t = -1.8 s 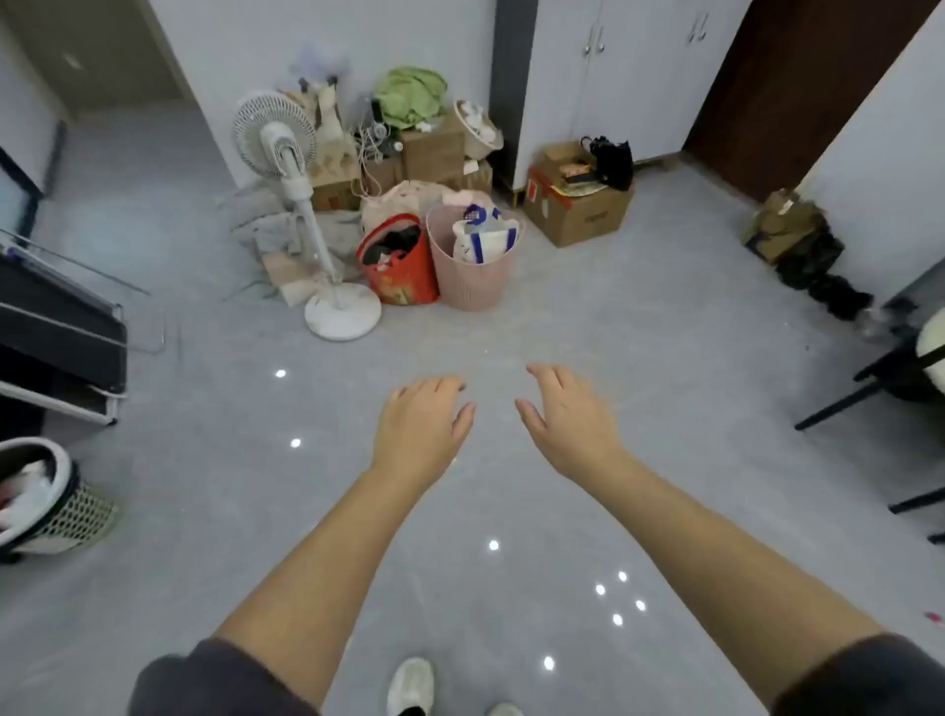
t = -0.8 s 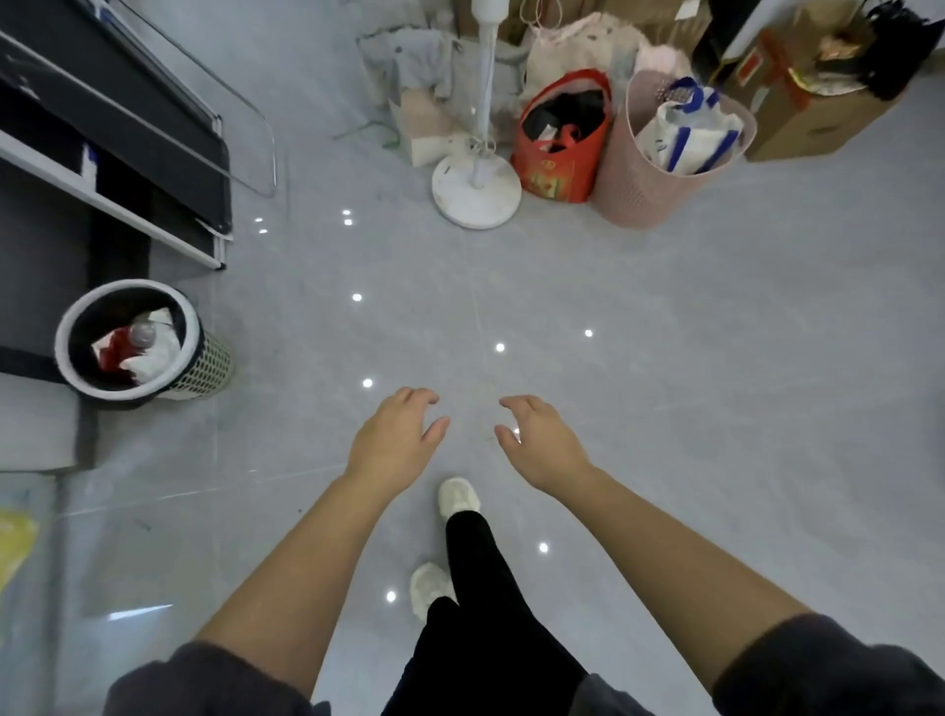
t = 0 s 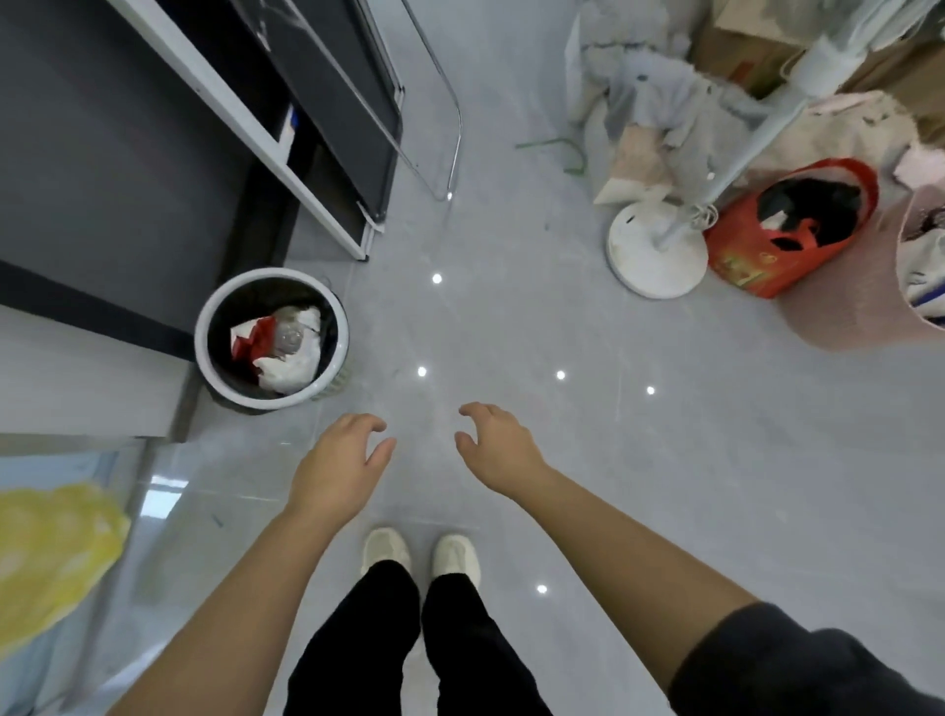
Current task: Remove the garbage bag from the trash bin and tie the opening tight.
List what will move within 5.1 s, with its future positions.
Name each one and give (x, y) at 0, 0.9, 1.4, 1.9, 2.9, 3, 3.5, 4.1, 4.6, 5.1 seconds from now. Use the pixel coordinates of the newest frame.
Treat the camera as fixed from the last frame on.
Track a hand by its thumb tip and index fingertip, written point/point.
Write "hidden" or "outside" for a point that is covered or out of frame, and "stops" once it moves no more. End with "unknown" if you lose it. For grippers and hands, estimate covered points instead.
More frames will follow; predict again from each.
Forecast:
white plastic bin ring: (272, 338) (274, 343) (264, 337) (315, 324) (426, 369) (425, 365) stops
left hand: (387, 438)/(381, 426) (212, 349)/(194, 335) (180, 319)/(172, 322) (233, 292)/(241, 307) (382, 374)/(381, 365) (382, 373)/(380, 364) (384, 352)/(391, 347) (226, 343)/(233, 336) (211, 367)/(220, 362) (208, 378)/(215, 375)
right hand: (460, 433)/(464, 410) (334, 321)/(344, 316) (335, 313)/(343, 315) (386, 300)/(388, 308) (472, 375)/(472, 381) (474, 371)/(472, 376) (444, 352)/(451, 342) (348, 333)/(342, 338) (342, 345)/(335, 343) (346, 347)/(337, 341)

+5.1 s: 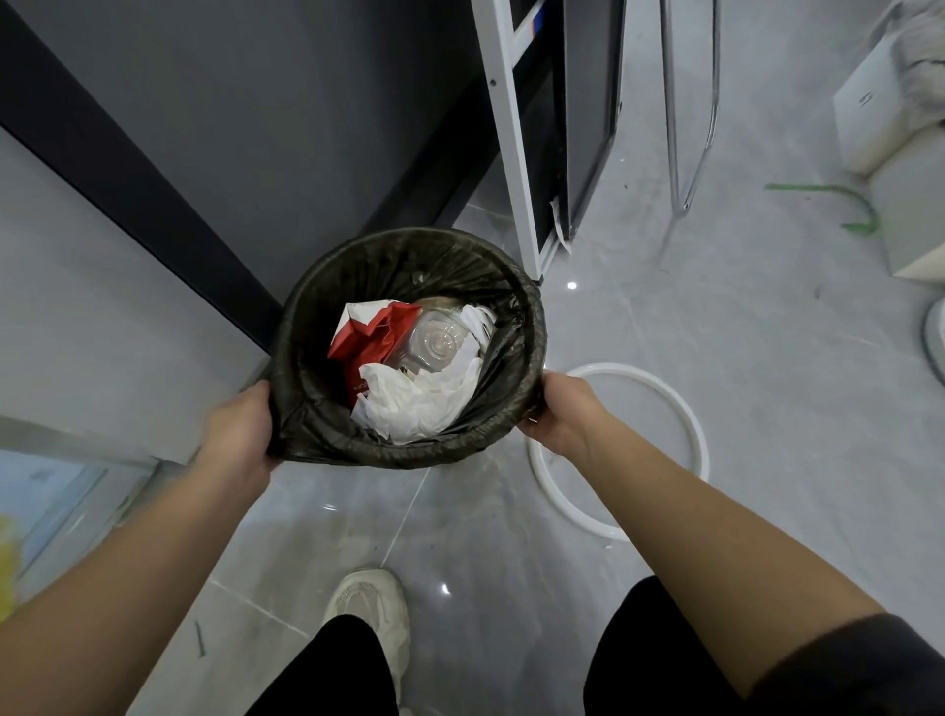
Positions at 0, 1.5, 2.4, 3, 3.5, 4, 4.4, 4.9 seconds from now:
black garbage bag with trash: (408, 351) (410, 346) (438, 359) (442, 354) (438, 329) (434, 340) (410, 352) (409, 363)
left hand: (279, 380)/(291, 381) (281, 295)/(284, 338) (298, 326)/(288, 353) (308, 273)/(307, 294) (286, 260)/(285, 277) (329, 340)/(326, 352) (328, 344)/(332, 342) (306, 365)/(298, 376)
right hand: (527, 390)/(516, 375) (530, 260)/(516, 301) (563, 258)/(557, 256) (541, 240)/(546, 256) (581, 221)/(570, 225) (517, 316)/(517, 313) (371, 374)/(350, 311) (356, 358)/(357, 371)

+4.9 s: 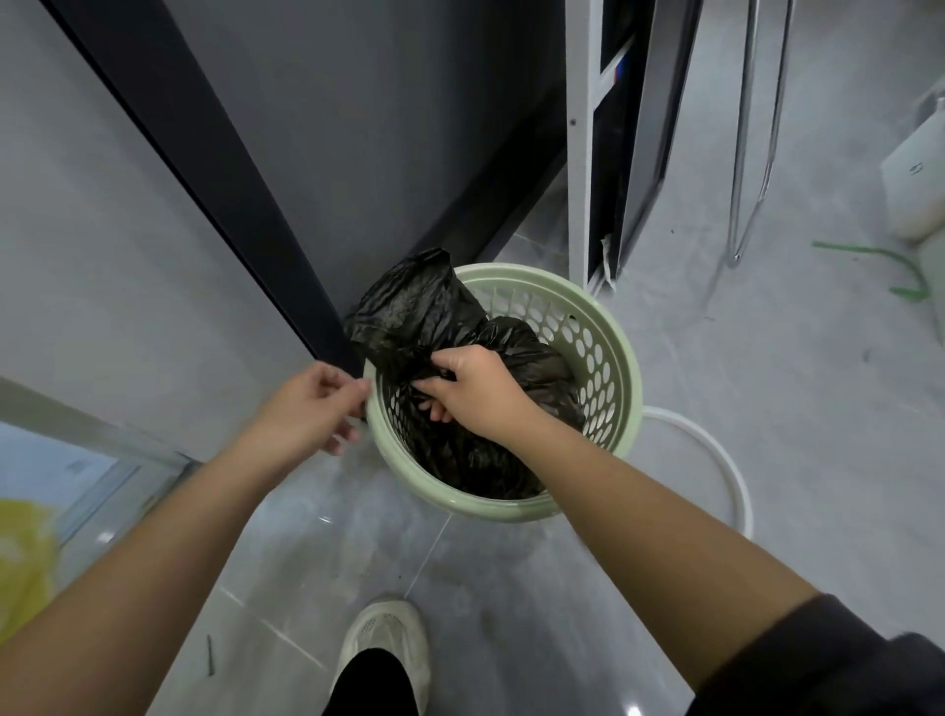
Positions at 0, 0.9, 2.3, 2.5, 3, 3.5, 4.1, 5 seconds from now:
white plastic bin ring: (661, 499) (661, 499) (661, 499) (661, 499) (661, 499) (662, 501) (711, 459) (526, 342)
black garbage bag with trash: (472, 391) (484, 392) outside outside (908, 485) (856, 496) (922, 497) (802, 417)
left hand: (369, 382)/(359, 393) (384, 398)/(382, 408) (510, 314)/(501, 303) (634, 350)/(633, 359) (618, 496)/(588, 486) (596, 500)/(579, 514) (659, 410)/(642, 387) (414, 254)/(399, 261)
right hand: (419, 381)/(422, 394) (475, 299)/(457, 312) outside outside outside (920, 441)/(899, 456) outside (908, 323)/(885, 355)

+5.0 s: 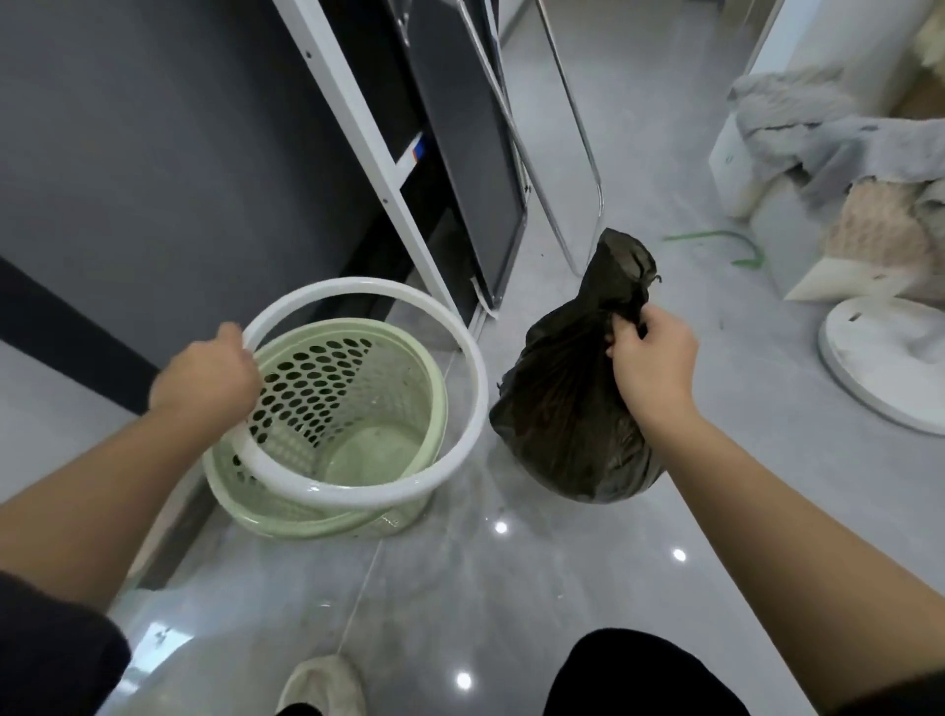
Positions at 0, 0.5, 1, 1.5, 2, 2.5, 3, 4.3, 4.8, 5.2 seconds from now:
white plastic bin ring: (357, 393) (333, 423) (321, 426) (322, 425) (314, 430) (313, 430) (303, 435) stops
black garbage bag with trash: (579, 402) (507, 422) (495, 440) (492, 447) (485, 458) (479, 465) (505, 454) (523, 482) (533, 499) (539, 505)
left hand: (240, 344)/(230, 352) (210, 403)/(194, 412) (318, 374)/(294, 340) (412, 350)/(395, 317) (315, 416)/(290, 368) (290, 439)/(259, 393) (480, 396)/(480, 352) (538, 443)/(540, 394) (554, 445)/(564, 428) (573, 469)/(579, 416)
right hand: (624, 313)/(620, 339) (541, 349)/(530, 369) (523, 371)/(518, 393) (514, 381)/(512, 404) (426, 407)/(456, 427) (421, 417)/(442, 429) (538, 406)/(544, 411) (565, 412)/(547, 404) (560, 413)/(549, 405) (577, 410)/(569, 403)

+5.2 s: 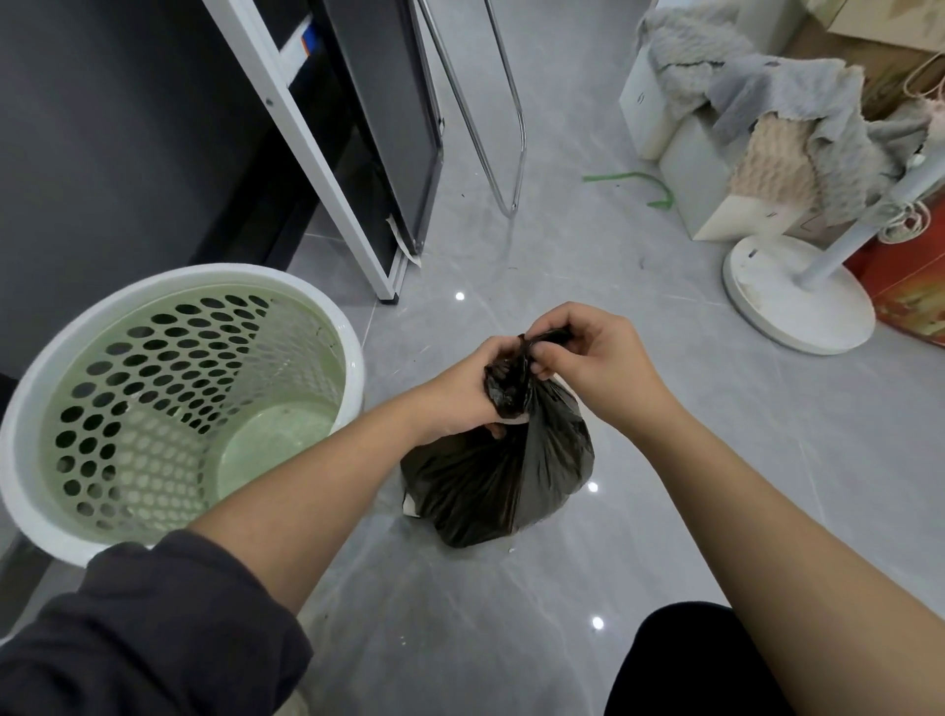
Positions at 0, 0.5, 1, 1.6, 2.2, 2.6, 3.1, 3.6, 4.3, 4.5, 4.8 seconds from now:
black garbage bag with trash: (499, 461) (497, 458) (487, 468) (486, 476) (495, 486) (499, 481) (487, 479) (485, 474) (496, 468) (499, 447) (511, 453)
left hand: (531, 417)/(534, 357) (526, 374)/(529, 378) (504, 362)/(516, 365) (425, 357)/(429, 357) (477, 416)/(501, 356) (476, 390)/(478, 413) (480, 393)/(463, 403) (479, 362)/(482, 385) (492, 398)/(483, 404) (485, 380)/(478, 398) (478, 381)/(475, 396)
right hand: (535, 349)/(529, 340) (587, 358)/(564, 318) (456, 437)/(456, 397) (483, 402)/(462, 413) (498, 410)/(499, 414) (491, 412)/(510, 422) (482, 417)/(494, 420) (479, 414)/(487, 418) (488, 412)/(491, 407) (496, 389)/(516, 396) (506, 391)/(504, 377)

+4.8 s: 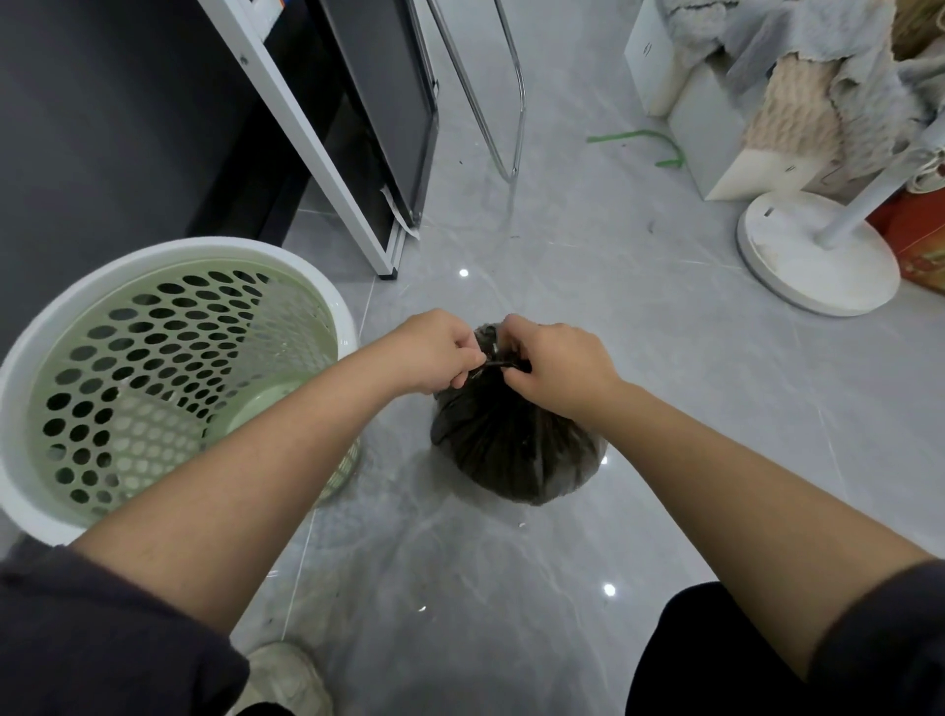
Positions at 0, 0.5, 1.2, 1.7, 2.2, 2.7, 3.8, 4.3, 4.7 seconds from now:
black garbage bag with trash: (517, 428) (496, 437) (509, 448) (516, 406) (480, 432) (536, 432) (514, 439) (507, 454) (507, 454)
left hand: (480, 354)/(477, 370) (481, 343)/(486, 351) (484, 335)/(478, 332) (465, 338)/(473, 345) (463, 351)/(465, 361) (466, 383)/(475, 399) (491, 337)/(505, 334) (539, 397)/(579, 382) (539, 391)/(548, 385)
right hand: (510, 363)/(508, 349) (502, 384)/(524, 382) (500, 359)/(521, 377) (507, 357)/(515, 350) (502, 377)/(517, 381) (518, 346)/(521, 351) (549, 408)/(547, 408) (586, 410)/(563, 420) (566, 409)/(563, 422)

